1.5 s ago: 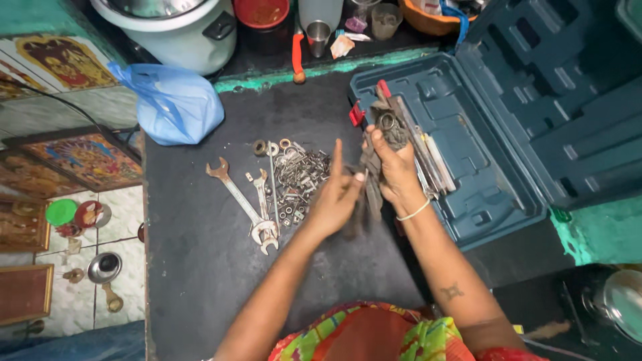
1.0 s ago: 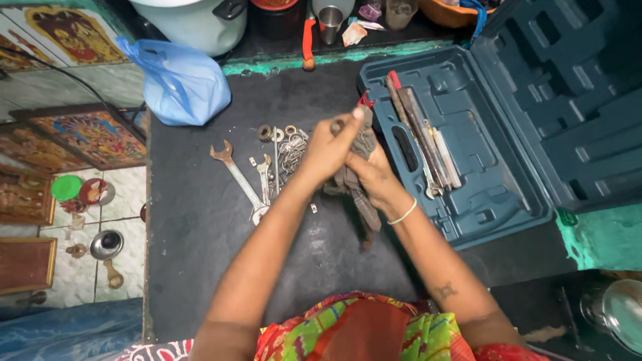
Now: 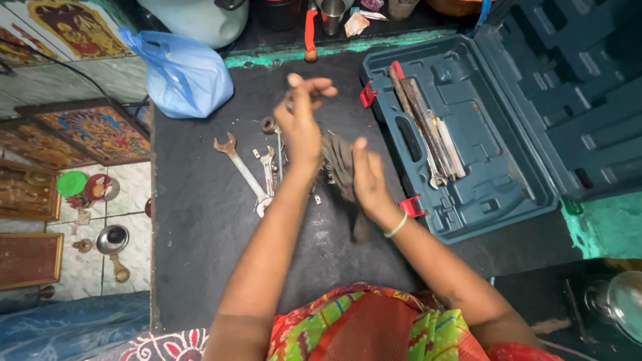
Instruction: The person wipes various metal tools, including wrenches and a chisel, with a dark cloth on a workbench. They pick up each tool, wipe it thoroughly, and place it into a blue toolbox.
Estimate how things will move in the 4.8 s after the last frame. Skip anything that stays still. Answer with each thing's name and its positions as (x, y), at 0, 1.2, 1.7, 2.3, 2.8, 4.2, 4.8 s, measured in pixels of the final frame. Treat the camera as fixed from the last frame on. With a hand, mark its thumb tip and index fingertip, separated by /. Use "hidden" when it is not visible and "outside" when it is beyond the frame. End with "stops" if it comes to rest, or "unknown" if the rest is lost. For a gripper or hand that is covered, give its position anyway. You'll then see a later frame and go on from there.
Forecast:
dark grey cloth: (343, 168) (472, 132) (481, 148) (548, 157) (554, 162) (330, 165) (326, 127)
large open-end wrench with one rusty jaw: (247, 175) (247, 175) (247, 175) (247, 175) (247, 175) (324, 174) (350, 188)
metal ring spanner: hidden (449, 96) (438, 112) stops
left hand: (294, 77)/(328, 83) (441, 139)/(439, 114) (467, 148)/(460, 123) (456, 155)/(464, 137) (450, 162)/(458, 131) (315, 185)/(324, 179) (337, 206)/(341, 183)
right hand: (362, 141)/(344, 168) (469, 144)/(484, 135) (480, 147)/(487, 140) (570, 135)/(579, 141) (612, 143)/(614, 133) (342, 193)/(334, 175) (333, 105)/(344, 108)

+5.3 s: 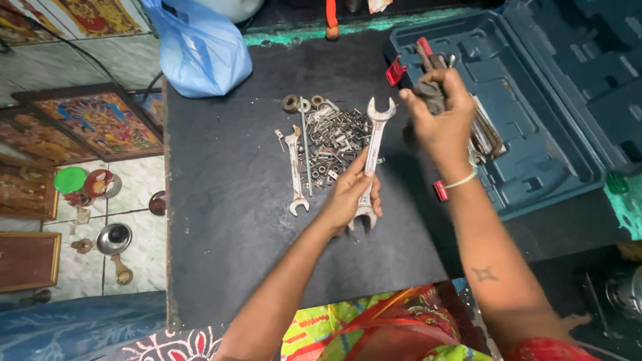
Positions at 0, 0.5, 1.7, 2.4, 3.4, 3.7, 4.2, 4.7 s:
dark grey cloth: (426, 100) (372, 146) (409, 130) (403, 148) (458, 142) (408, 155) (413, 150) (397, 184)
large open-end wrench with one rusty jaw: (372, 160) (366, 162) (373, 165) (397, 159) (376, 166) (376, 170) (376, 169) (357, 154)
left hand: (371, 174)/(369, 146) (342, 157)/(370, 156) (345, 166)/(375, 153) (397, 198)/(390, 155) (357, 171)/(361, 172) (345, 158)/(361, 176) (345, 160)/(360, 179) (312, 144)/(339, 163)
right hand: (404, 94)/(423, 84) (369, 160)/(364, 142) (405, 138)/(405, 119) (391, 150)/(414, 121) (464, 141)/(476, 120) (417, 162)/(412, 138) (412, 168)/(408, 151) (404, 206)/(391, 180)

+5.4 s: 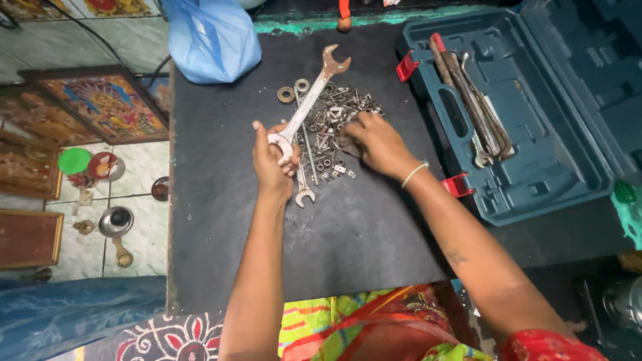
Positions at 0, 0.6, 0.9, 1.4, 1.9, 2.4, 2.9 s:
dark grey cloth: (350, 142) (335, 197) (322, 156) (400, 151) (413, 152) (411, 140) (420, 134)
large open-end wrench with one rusty jaw: (308, 102) (289, 102) (288, 101) (324, 111) (375, 171) (379, 167) (386, 166)
thin threaded metal rod: (307, 140) (307, 140) (301, 133) (303, 115) stops
left hand: (253, 125)/(290, 126) (239, 130)/(277, 127) (239, 131)/(279, 126) (275, 127)/(308, 133) (346, 162)/(363, 177) (344, 169)/(360, 182) (354, 172)/(367, 183)
right hand: (365, 146)/(345, 131) (349, 207)/(331, 194) (321, 165)/(312, 150) (396, 144)/(405, 124) (430, 166)/(422, 141) (419, 157)/(412, 137) (430, 148)/(426, 131)

